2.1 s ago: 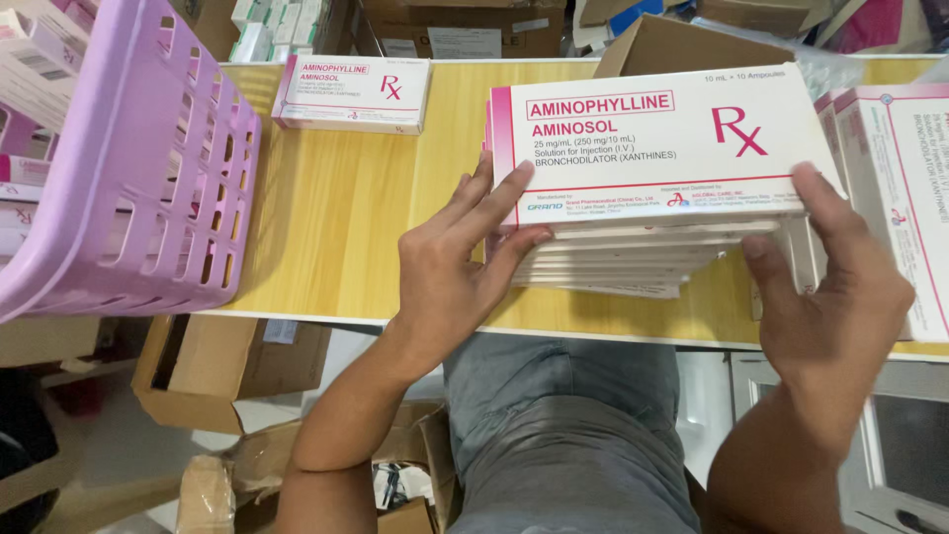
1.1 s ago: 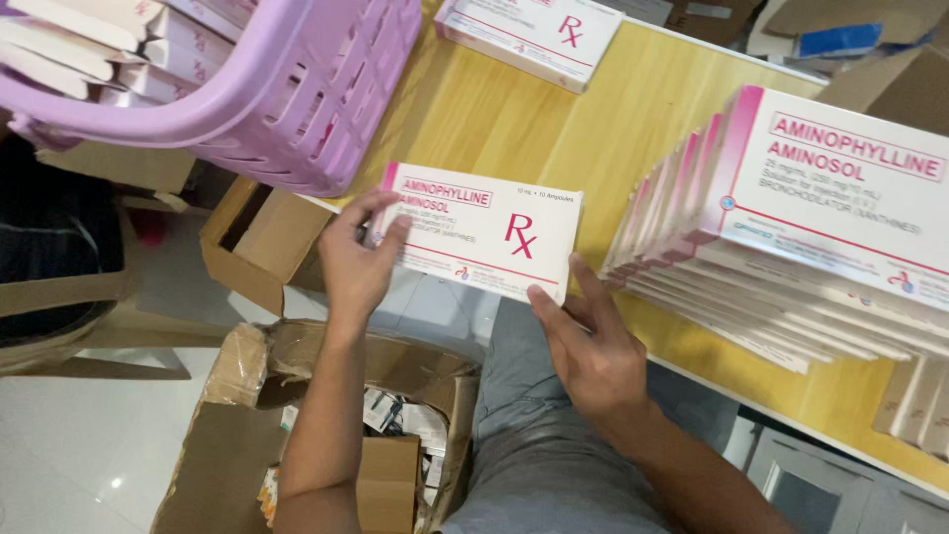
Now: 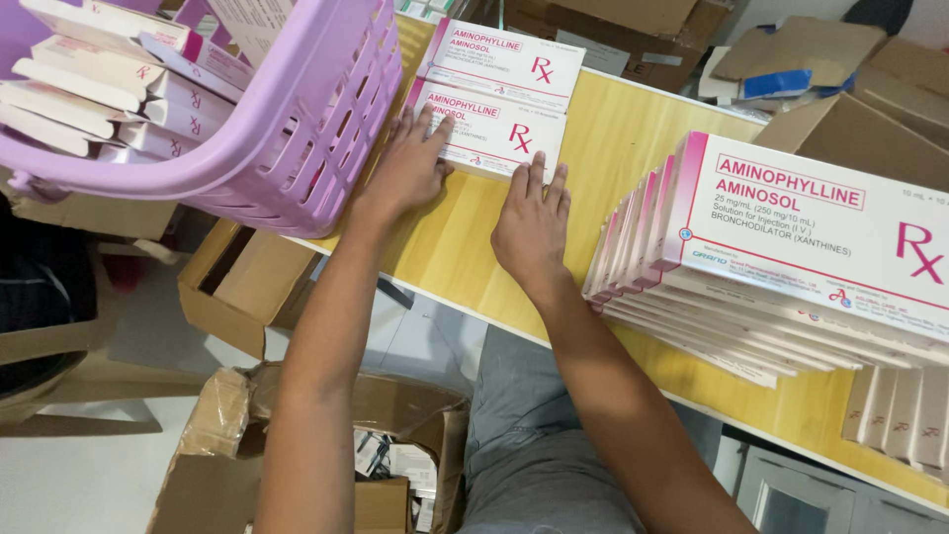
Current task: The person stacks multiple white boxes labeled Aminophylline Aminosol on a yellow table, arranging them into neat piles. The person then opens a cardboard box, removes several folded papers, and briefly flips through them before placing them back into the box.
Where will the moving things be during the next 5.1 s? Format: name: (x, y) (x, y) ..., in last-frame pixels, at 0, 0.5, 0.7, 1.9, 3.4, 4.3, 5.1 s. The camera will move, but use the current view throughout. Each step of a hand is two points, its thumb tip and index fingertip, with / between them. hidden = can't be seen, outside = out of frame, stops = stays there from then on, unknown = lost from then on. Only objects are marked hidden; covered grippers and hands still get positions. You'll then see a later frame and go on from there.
white and pink Aminophylline box: (830, 230) (830, 230) (830, 230) (830, 230) (830, 230) (820, 219) (455, 252)
left hand: (451, 163)/(454, 108) (560, 83)/(555, 31) (547, 94)/(553, 64) (472, 128)/(445, 92) (442, 162)/(406, 125) (683, 270)/(675, 190) (387, 277)/(371, 241)
right hand: (513, 214)/(528, 165) (502, 202)/(519, 151) (501, 204)/(514, 154) (515, 199)/(518, 155) (496, 200)/(516, 153) (925, 305)/outside (521, 313)/(520, 295)

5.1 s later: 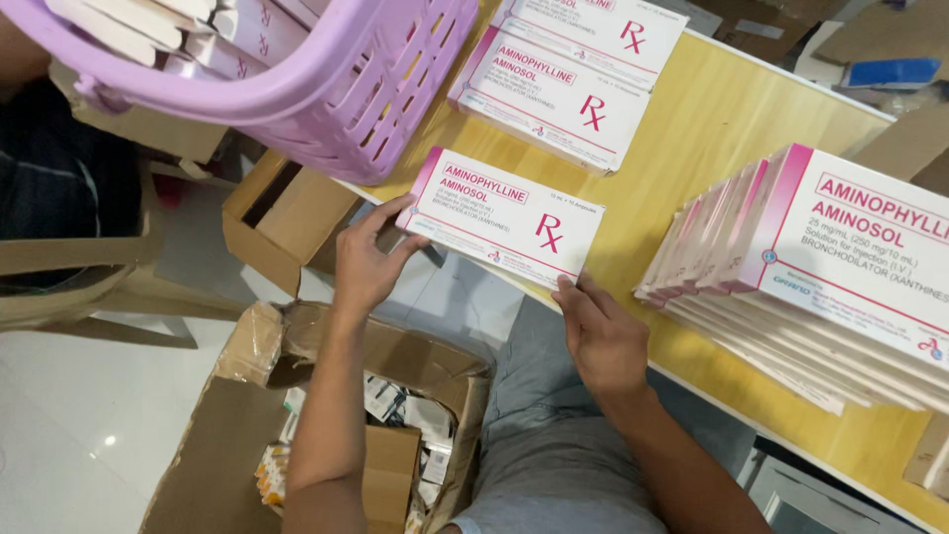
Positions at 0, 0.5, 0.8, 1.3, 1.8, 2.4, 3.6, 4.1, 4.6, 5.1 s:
white and pink Aminophylline box: (501, 220) (509, 180) (509, 177) (526, 174) stops
white and pink Aminophylline box: (875, 252) (875, 252) (875, 252) (875, 252) (875, 252) (875, 252) (525, 128) (597, 41) (611, 10) (622, 6)
left hand: (425, 238)/(412, 198) (428, 195)/(423, 175) (460, 193)/(456, 170) (636, 145)/(612, 58) (624, 135)/(623, 52) (713, 147)/(698, 86) (437, 128)/(414, 87) (549, 30)/outside (538, 28)/outside (553, 48)/outside
right hand: (560, 292)/(563, 273) (553, 266)/(554, 236) (551, 270)/(569, 220) (555, 271)/(586, 218) (557, 273)/(586, 220) (872, 400)/(926, 397) (567, 247)/(643, 175) (649, 92)/(686, 75) (606, 67)/(693, 60) (583, 112)/(685, 90)

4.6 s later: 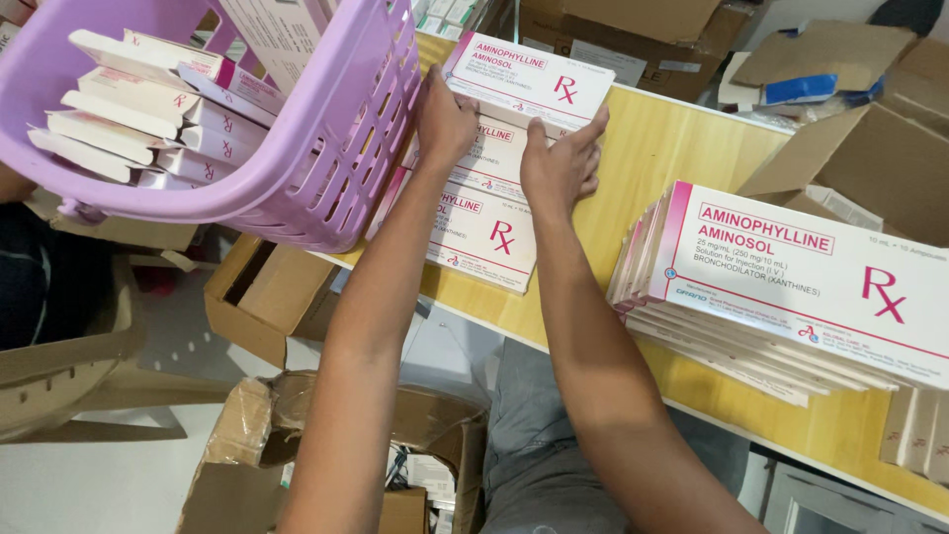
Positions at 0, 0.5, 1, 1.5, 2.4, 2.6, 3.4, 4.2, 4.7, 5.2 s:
left hand: (473, 99)/(428, 58) (485, 116)/(430, 60) (568, 135)/(545, 77) (538, 136)/(480, 72) (525, 167)/(479, 115) (526, 167)/(480, 116) (541, 189)/(497, 144) (564, 181)/(529, 177) (558, 184)/(528, 176) (557, 186)/(526, 183)
right hand: (535, 127)/(609, 113) (519, 168)/(605, 140) (553, 198)/(596, 156) (559, 197)/(602, 156) (559, 192)/(568, 169) (560, 193)/(567, 172) (569, 197)/(578, 168) (562, 193)/(572, 165) (569, 189)/(587, 166) (563, 198)/(582, 171)

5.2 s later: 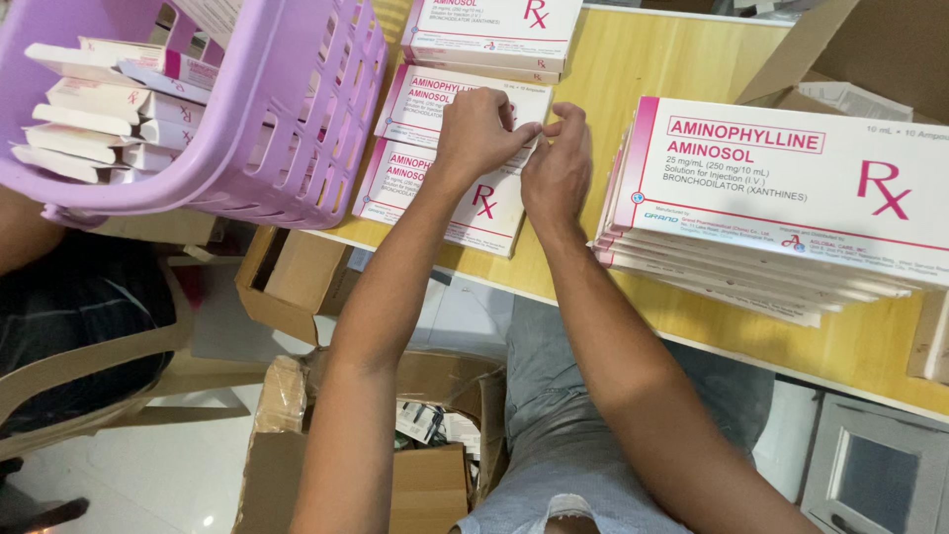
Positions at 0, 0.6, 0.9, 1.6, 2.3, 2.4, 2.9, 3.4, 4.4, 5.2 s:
white and pink Aminophylline box: (798, 185) (798, 185) (798, 185) (784, 185) (425, 139) (446, 124) (469, 110) (466, 110) (463, 103) (464, 97)
left hand: (536, 130)/(503, 132) (494, 132)/(482, 112) (478, 140)/(455, 111) (675, 234)/(673, 147) (351, 183)/(332, 134) (366, 164)/(351, 118) (405, 146)/(366, 92) (407, 138)/(366, 93) (411, 137)/(363, 92) (437, 205)/(392, 173)
right hand: (544, 142)/(559, 109) (530, 142)/(551, 117) (525, 141)/(544, 113) (889, 275)/outside (483, 227)/(506, 163) (492, 208)/(519, 146) (489, 197)/(526, 131) (492, 196)/(533, 135) (496, 189)/(549, 129) (494, 245)/(482, 220)

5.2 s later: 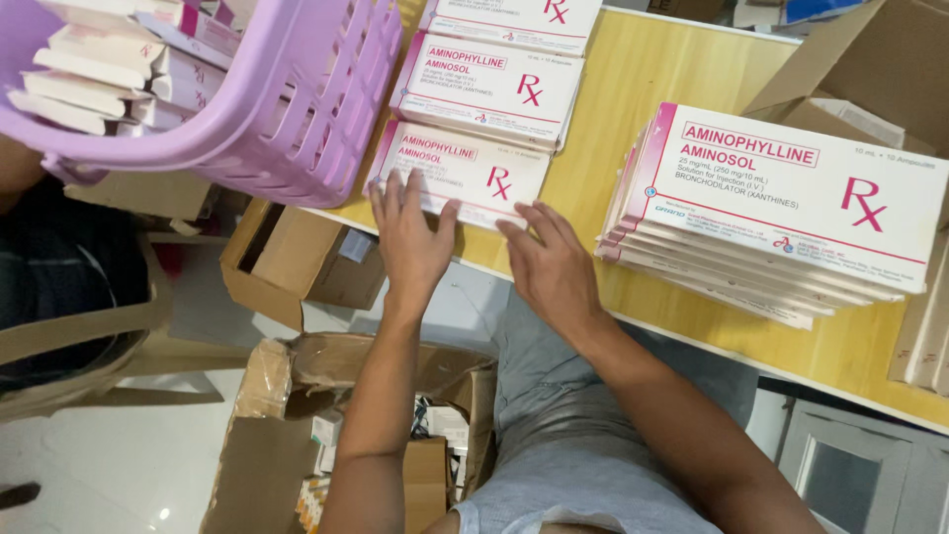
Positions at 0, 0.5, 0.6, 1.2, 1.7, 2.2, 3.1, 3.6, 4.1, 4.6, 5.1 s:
white and pink Aminophylline box: (457, 178) (475, 186) (475, 186) (475, 186) hidden hidden hidden hidden hidden hidden hidden
white and pink Aminophylline box: (790, 196) (790, 196) (791, 210) (464, 214) (448, 184) (460, 177) (477, 180) (465, 185) stops
white and pink Aminophylline box: hidden hidden hidden (766, 231) (766, 231) (766, 231) (766, 231) (751, 215) (598, 65) (512, 14) (513, 15)
left hand: (454, 202)/(412, 168) (628, 255)/(593, 175) (664, 251)/(632, 168) (384, 260)/(360, 217) (383, 218)/(352, 188) (413, 217)/(359, 178) (452, 241)/(404, 193) (662, 253)/(637, 173) (507, 100)/(484, 29) (460, 40)/(444, 15) (447, 47)/(430, 16)
right hand: (511, 244)/(501, 218) (812, 297)/(911, 266) (825, 298)/(935, 261) (552, 281)/(555, 250) (518, 262)/(518, 226) (512, 251)/(548, 185) (523, 258)/(544, 200) (820, 301)/(877, 254) (687, 143)/(710, 123) (577, 36)/(580, 32) (550, 40)/(558, 38)

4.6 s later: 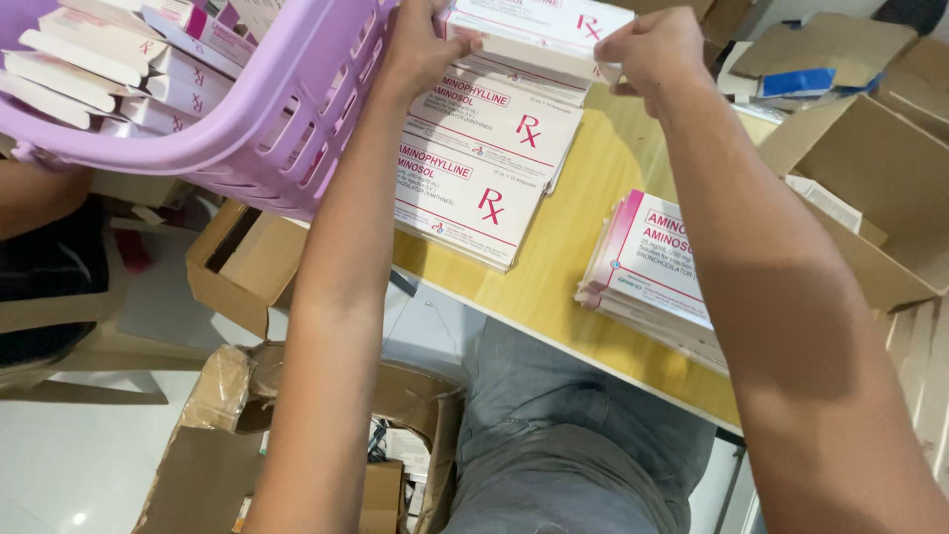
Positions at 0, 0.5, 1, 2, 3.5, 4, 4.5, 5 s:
white and pink Aminophylline box: (537, 27) (537, 28) (566, 71) stops
white and pink Aminophylline box: (667, 264) (667, 264) (667, 264) (522, 100) (508, 112) stops
white and pink Aminophylline box: hidden hidden hidden (714, 300) (708, 274) (464, 201) (458, 193) (466, 191)
left hand: (477, 45)/(463, 17) (461, 50)/(447, 16) (586, 113)/(567, 69) (424, 108)/(413, 61) (616, 303)/(590, 235) (395, 229)/(367, 184) (385, 212)/(348, 185) (389, 215)/(354, 184)
right hand: (598, 57)/(602, 54) (570, 58)/(577, 56) (761, 165)/(815, 138) (600, 175)/(605, 143) (768, 339)/(811, 322) (510, 292)/(544, 236) (508, 297)/(538, 236) (509, 309)/(542, 241)

